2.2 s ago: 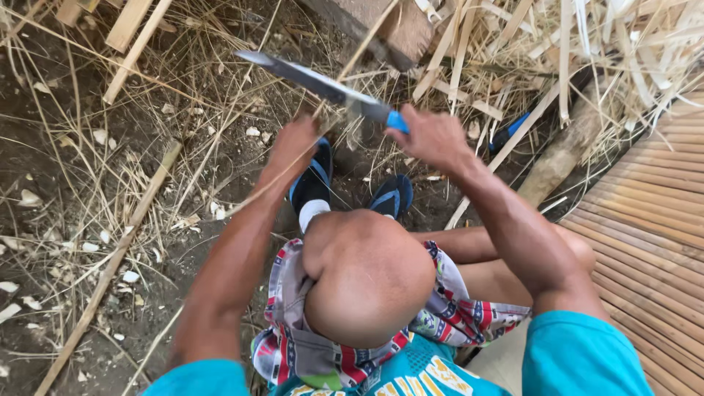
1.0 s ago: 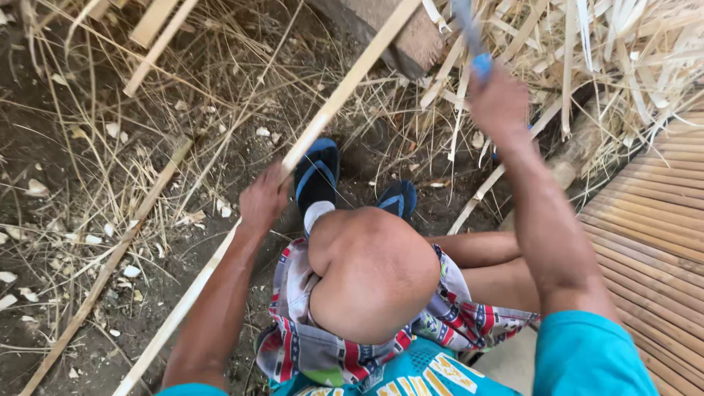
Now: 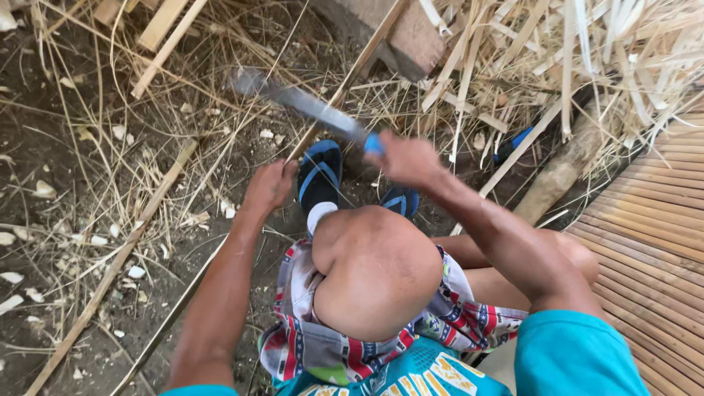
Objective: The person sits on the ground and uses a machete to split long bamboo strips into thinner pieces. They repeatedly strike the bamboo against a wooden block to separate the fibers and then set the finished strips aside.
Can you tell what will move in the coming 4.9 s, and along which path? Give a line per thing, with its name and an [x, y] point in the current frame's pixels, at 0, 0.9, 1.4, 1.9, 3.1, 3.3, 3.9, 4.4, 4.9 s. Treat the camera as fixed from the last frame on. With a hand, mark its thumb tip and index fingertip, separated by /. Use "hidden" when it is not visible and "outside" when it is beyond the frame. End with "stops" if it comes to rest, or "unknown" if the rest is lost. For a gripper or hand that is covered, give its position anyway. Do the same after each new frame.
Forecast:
machete with blue handle: [317, 110] [439, 39] [405, 49] [351, 64] [351, 61] [333, 79] [398, 47] [351, 104] [400, 56]
long narrow bamboo strip: [284, 171] [314, 113] [276, 175] [281, 163] [261, 173] [259, 179] [267, 185] [269, 181] [295, 153]
left hand: [293, 163]/[290, 170] [341, 91]/[335, 86] [289, 179]/[284, 172] [296, 152]/[293, 129] [277, 167]/[272, 169] [276, 169]/[272, 171] [276, 183]/[275, 170] [273, 185]/[270, 177] [340, 110]/[330, 95]
right hand: [372, 157]/[390, 148] [444, 78]/[459, 87] [425, 97]/[447, 94] [399, 116]/[418, 116] [390, 130]/[407, 131] [380, 137]/[401, 132] [412, 94]/[430, 98] [409, 153]/[420, 137] [415, 111]/[426, 119]

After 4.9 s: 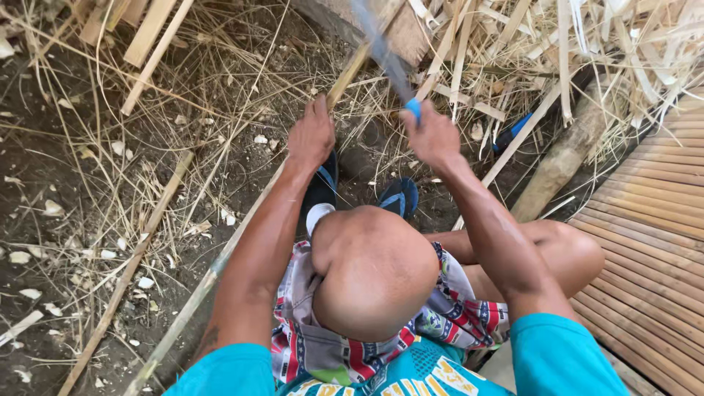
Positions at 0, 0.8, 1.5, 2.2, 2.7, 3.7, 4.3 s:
machete with blue handle: [387, 59] [316, 137] [484, 35] [426, 28] [410, 28] [432, 42] [473, 18]
long narrow bamboo strip: [288, 160] [288, 178] [281, 172] [277, 175] [282, 173] [252, 203] [263, 195]
left hand: [331, 116]/[321, 100] [300, 164]/[297, 167] [294, 161]/[290, 157] [287, 166]/[285, 164] [295, 162]/[299, 161] [271, 201]/[269, 195] [263, 197]/[264, 173]
right hand: [405, 113]/[417, 120] [389, 151]/[404, 142] [475, 65]/[487, 70] [433, 72]/[450, 74] [422, 70]/[446, 69] [437, 75]/[452, 75] [468, 42]/[482, 57]

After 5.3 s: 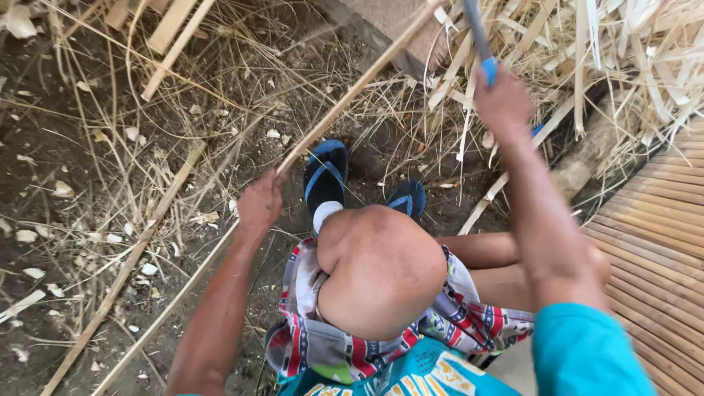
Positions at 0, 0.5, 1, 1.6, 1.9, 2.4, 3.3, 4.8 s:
machete with blue handle: [480, 37] [374, 64] [473, 32] [367, 80] [499, 37] [528, 31] [450, 35] [327, 84]
long narrow bamboo strip: [269, 185] [283, 186] [303, 167] [302, 149] [295, 172] [286, 163] [299, 173] [189, 282]
left hand: [279, 179]/[281, 180] [290, 185]/[291, 164] [328, 162]/[318, 142] [325, 130]/[319, 130] [305, 167]/[301, 164] [305, 166]/[289, 137] [316, 165]/[306, 177] [233, 226]/[230, 224]
right hand: [479, 72]/[489, 85] [421, 117]/[442, 116] [476, 72]/[489, 82] [422, 126]/[438, 130] [494, 72]/[510, 76] [518, 63]/[520, 77] [462, 92]/[481, 88] [381, 133]/[394, 123]

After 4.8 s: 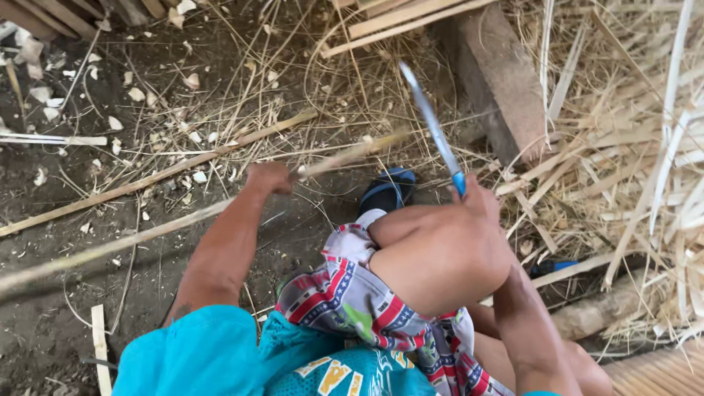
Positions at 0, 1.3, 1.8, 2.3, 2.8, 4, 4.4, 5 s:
machete with blue handle: [436, 132] [452, 129] [450, 72] [362, 130] [467, 122] [444, 130] [540, 149] [514, 215]
long narrow bamboo strip: [225, 206] [165, 186] stops
bunch of thin bamboo shavings: hidden [259, 56] [276, 73] [295, 87] [346, 99] [367, 149] [454, 61] [612, 183]
left hand: [287, 188]/[284, 186] [254, 83]/[253, 69] [289, 96]/[271, 93] [313, 99]/[296, 94] [336, 125]/[335, 113] [361, 157]/[356, 154] [423, 74]/[427, 62] unknown
right hand: [452, 191]/[466, 190] [457, 163]/[466, 168] [447, 103]/[445, 104] [386, 162]/[387, 151] [471, 166]/[472, 171] [468, 169]/[475, 145] [512, 204]/[514, 206] [505, 220]/[508, 212]

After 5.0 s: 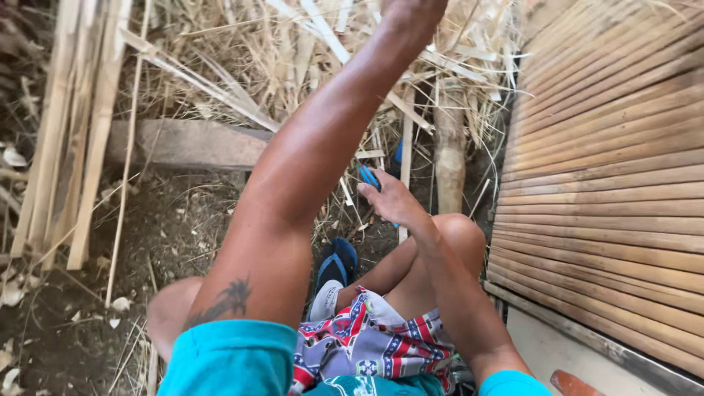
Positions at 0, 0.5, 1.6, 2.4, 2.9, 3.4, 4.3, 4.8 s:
machete with blue handle: [366, 174] [375, 116] [350, 101] [338, 105] [346, 99] [272, 145] [290, 112] [270, 145]
long pale bamboo strip: [129, 152] [129, 152] [247, 121] [262, 116] [265, 181] [284, 171] [276, 188] [269, 195]
bunch of thin bamboo shavings: [375, 97] [540, 54] hidden hidden hidden hidden hidden hidden
right hand: [362, 186]/[364, 175] [379, 166]/[385, 156] [354, 163]/[362, 148] [359, 149]/[359, 143] [358, 143]/[361, 136] [325, 168]/[343, 161] [334, 145]/[356, 142] [320, 165]/[342, 163]

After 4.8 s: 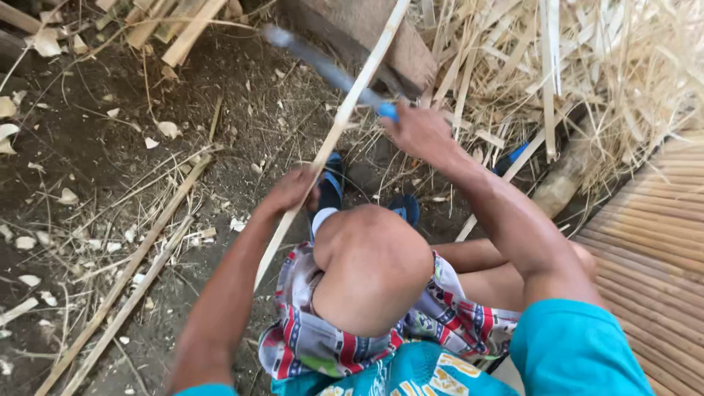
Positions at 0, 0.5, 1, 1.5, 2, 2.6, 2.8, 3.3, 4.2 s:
machete with blue handle: [336, 75] [298, 146] [306, 98] [362, 48] [357, 45] [293, 101] [355, 47] [384, 53] [378, 58]
long pale bamboo strip: [333, 134] [339, 121] [308, 154] [280, 189] [264, 189] [283, 178] [275, 191] [273, 197] [293, 185]
left hand: [315, 165]/[320, 182] [309, 173]/[312, 181] [311, 173]/[296, 183] [287, 202]/[270, 200] [276, 199]/[255, 194] [287, 176]/[274, 180] [273, 196]/[263, 191] [289, 199]/[268, 179] [315, 171]/[275, 131]
right hand: [385, 116]/[404, 121] [373, 139]/[386, 132] [363, 141]/[385, 129] [383, 94]/[404, 94] [385, 92]/[406, 89] [358, 124]/[380, 117] [379, 93]/[400, 90] [404, 96]/[426, 90] [400, 103]/[422, 99]

